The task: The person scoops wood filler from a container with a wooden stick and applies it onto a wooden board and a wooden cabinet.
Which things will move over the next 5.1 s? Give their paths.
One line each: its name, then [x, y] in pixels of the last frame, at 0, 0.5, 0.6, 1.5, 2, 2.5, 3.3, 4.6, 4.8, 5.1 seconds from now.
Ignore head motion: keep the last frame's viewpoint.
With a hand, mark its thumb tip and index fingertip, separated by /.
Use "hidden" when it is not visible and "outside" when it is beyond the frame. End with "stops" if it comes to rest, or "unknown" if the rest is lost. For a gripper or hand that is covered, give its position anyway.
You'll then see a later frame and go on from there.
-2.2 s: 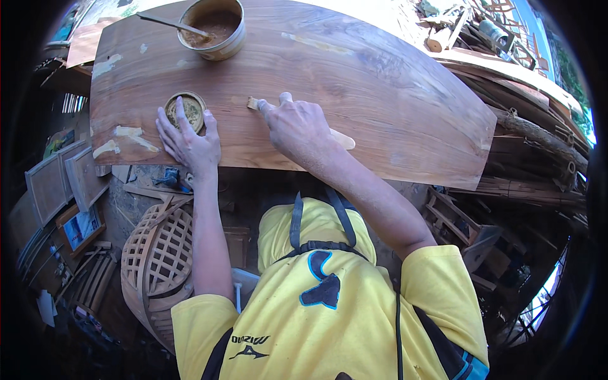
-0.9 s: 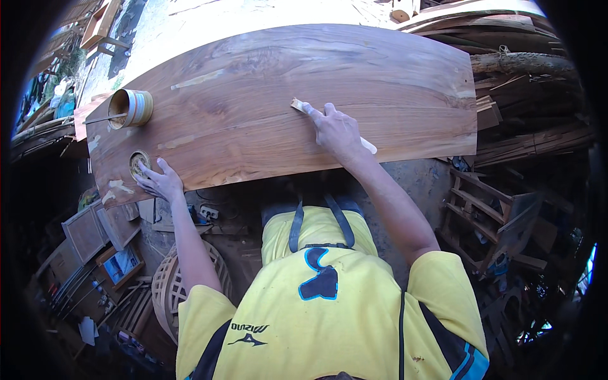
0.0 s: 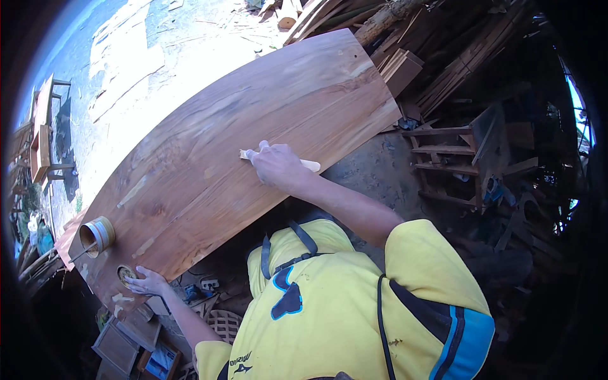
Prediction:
round can of wood filler with stirrer: [97, 235] [92, 240] [94, 233] [291, 124] [289, 124] [304, 119] stops
flat wooden applicator stick: [250, 156] [322, 182] [336, 185] [395, 122] [396, 117] [336, 107] [319, 122] [340, 105] [349, 103] [356, 97]
left hand: [136, 264]/[123, 276] [105, 218]/[90, 234] [98, 218]/[85, 233] [282, 137]/[239, 134] [277, 138]/[236, 137] [314, 131]/[273, 120] [321, 127]/[283, 112] stops
right hand: [259, 166]/[256, 160] [333, 189]/[327, 187] [342, 194]/[337, 189] [398, 131]/[395, 121] [406, 128]/[401, 120] [358, 108]/[348, 101] [332, 113]/[327, 115] [359, 104]/[350, 101] [366, 104]/[357, 100] [319, 113]/[317, 111]

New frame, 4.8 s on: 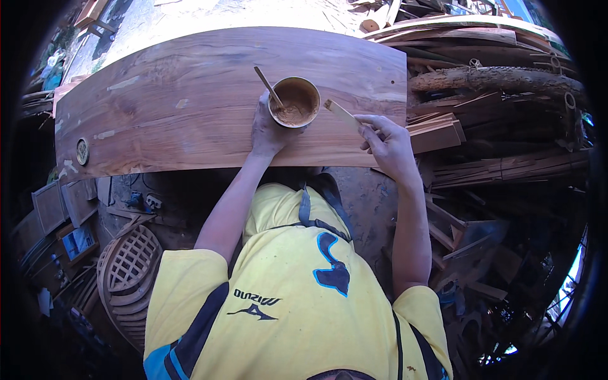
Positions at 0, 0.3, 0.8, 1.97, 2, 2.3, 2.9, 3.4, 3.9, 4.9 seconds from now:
round can of wood filler with stirrer: [294, 103] [292, 100] [297, 101] [272, 99] [271, 100] [269, 100] [267, 102] [269, 101] [272, 99] [254, 96]
flat wooden applicator stick: [344, 115] [358, 115] [321, 110] [391, 167] [389, 168] [389, 163] [392, 169] [382, 169] [389, 166] [395, 164]
left hand: [308, 121]/[276, 88] [310, 122]/[279, 86] [310, 123]/[281, 89] [282, 124]/[267, 88] [282, 124]/[266, 88] [280, 123]/[263, 88] [277, 124]/[261, 87] [279, 124]/[262, 87] [282, 124]/[266, 86] [279, 115]/[241, 95]
right hand: [360, 126]/[355, 118] [310, 108]/[311, 105] [341, 115]/[336, 108] [387, 183]/[392, 167] [386, 183]/[391, 167] [387, 181]/[390, 167] [389, 183]/[393, 171] [379, 185]/[383, 171] [386, 183]/[390, 170] [396, 181]/[398, 168]

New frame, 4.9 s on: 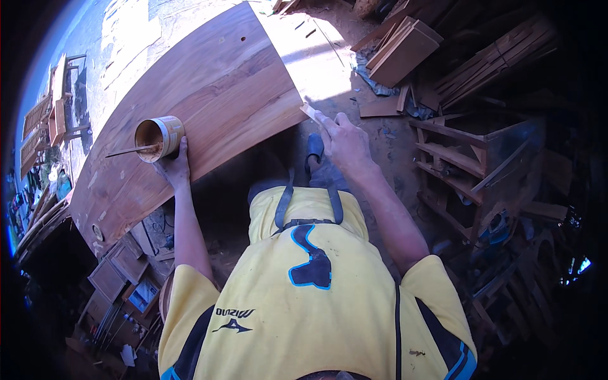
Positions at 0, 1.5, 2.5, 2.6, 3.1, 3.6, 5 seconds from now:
round can of wood filler with stirrer: [159, 138] [163, 136] [166, 132] [165, 133] [166, 133] [165, 133] [177, 120]
flat wooden applicator stick: [312, 113] [312, 114] [281, 128] [283, 129] [279, 129] [268, 127] [190, 88]
left hand: [185, 138]/[153, 142] [189, 139]/[155, 144] [191, 133]/[166, 139] [191, 134]/[165, 140] [191, 135]/[160, 140] [191, 135]/[158, 141] [198, 129]/[159, 131]
right hand: [322, 131]/[319, 115] [327, 126]/[313, 106] [303, 148]/[277, 122] [307, 148]/[279, 123] [301, 135]/[282, 120] [286, 132]/[274, 120] [166, 121]/[168, 114]

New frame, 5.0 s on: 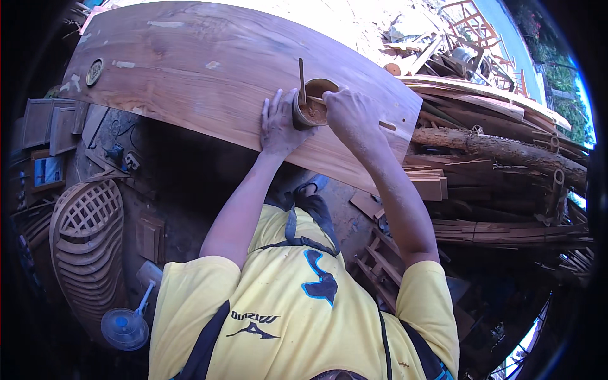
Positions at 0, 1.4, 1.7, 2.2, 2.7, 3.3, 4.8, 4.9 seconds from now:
round can of wood filler with stirrer: [314, 104] [300, 101] [297, 100] [296, 97] [295, 97] [291, 94] [304, 122] [308, 123]
flat wooden applicator stick: [385, 124] [349, 146] [384, 196] [363, 193] [363, 192] [366, 189] [422, 177] [423, 170]
left hand: [316, 127]/[294, 90] [307, 125]/[282, 93] [305, 126]/[281, 92] [304, 123]/[279, 87] [303, 123]/[279, 88] [303, 121]/[276, 86] [326, 128]/[284, 114] [329, 129]/[287, 117]
right hand: [336, 108]/[336, 103] [351, 161]/[343, 152] [383, 208]/[381, 195] [360, 208]/[365, 195] [361, 206]/[366, 192] [366, 203]/[370, 190] [424, 190]/[426, 179] [425, 183]/[426, 171]

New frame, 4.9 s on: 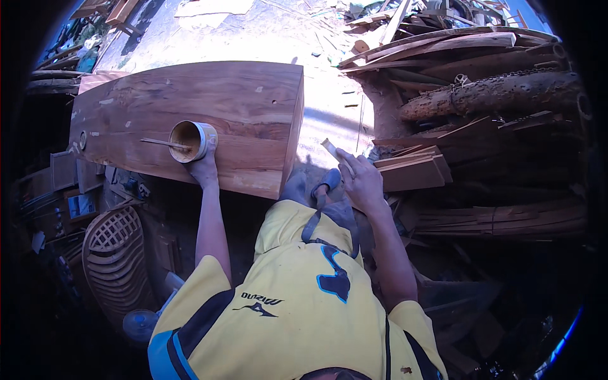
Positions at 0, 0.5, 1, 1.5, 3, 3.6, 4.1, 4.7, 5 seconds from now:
round can of wood filler with stirrer: [193, 142] [194, 145] [198, 149] [198, 148] [197, 149] [199, 151] [214, 138] [284, 15] [263, 0]
flat wooden applicator stick: [333, 150] [297, 109] [308, 114] [309, 108] [300, 112] [294, 109] [334, 39] outside outside
left hand: [213, 140]/[177, 143] [215, 142]/[184, 147] [219, 145]/[186, 150] [222, 145]/[191, 150] [219, 145]/[188, 150] [220, 145]/[187, 155] [228, 124]/[213, 137] [305, 17]/[276, 12] [286, 5]/outside
right hand: [341, 166]/[339, 150] [316, 123]/[302, 108] [325, 120]/[312, 110] [328, 123]/[308, 107] [320, 124]/[300, 106] [315, 118]/[290, 104] [349, 42]/[339, 37] [303, 5]/[303, 2] outside

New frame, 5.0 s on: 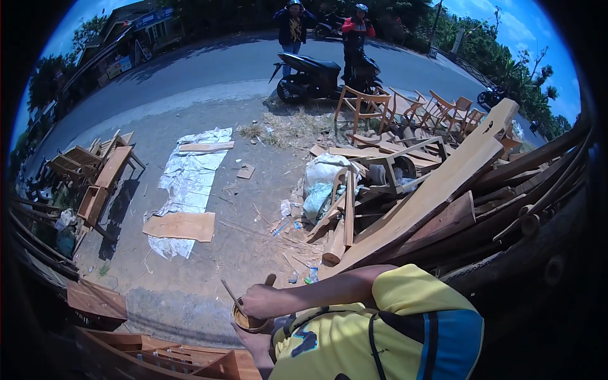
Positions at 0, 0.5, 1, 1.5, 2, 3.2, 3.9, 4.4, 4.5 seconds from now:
round can of wood filler with stirrer: [249, 317] [197, 308] [158, 310] [130, 306] [93, 285] [82, 331] [90, 352] stops
flat wooden applicator stick: [269, 281] [212, 274] [157, 303] [122, 296] [88, 280] [75, 323] [74, 344] [71, 339] [70, 337]
left hand: [273, 319]/[237, 309] [214, 312]/[185, 301] [166, 306]/[144, 313] [134, 298]/[123, 315] [99, 283]/[89, 295] [77, 319]/[82, 338] [83, 341]/[96, 358] [95, 337]/[103, 346] [98, 340]/[104, 349]
right hand: [259, 314]/[260, 311] [199, 301]/[200, 298] [158, 293]/[157, 296] [122, 283]/[120, 285] [88, 272]/[87, 276] [72, 315]/[74, 323] [70, 339]/[76, 342] [68, 334]/[69, 331] [68, 333]/[70, 330]

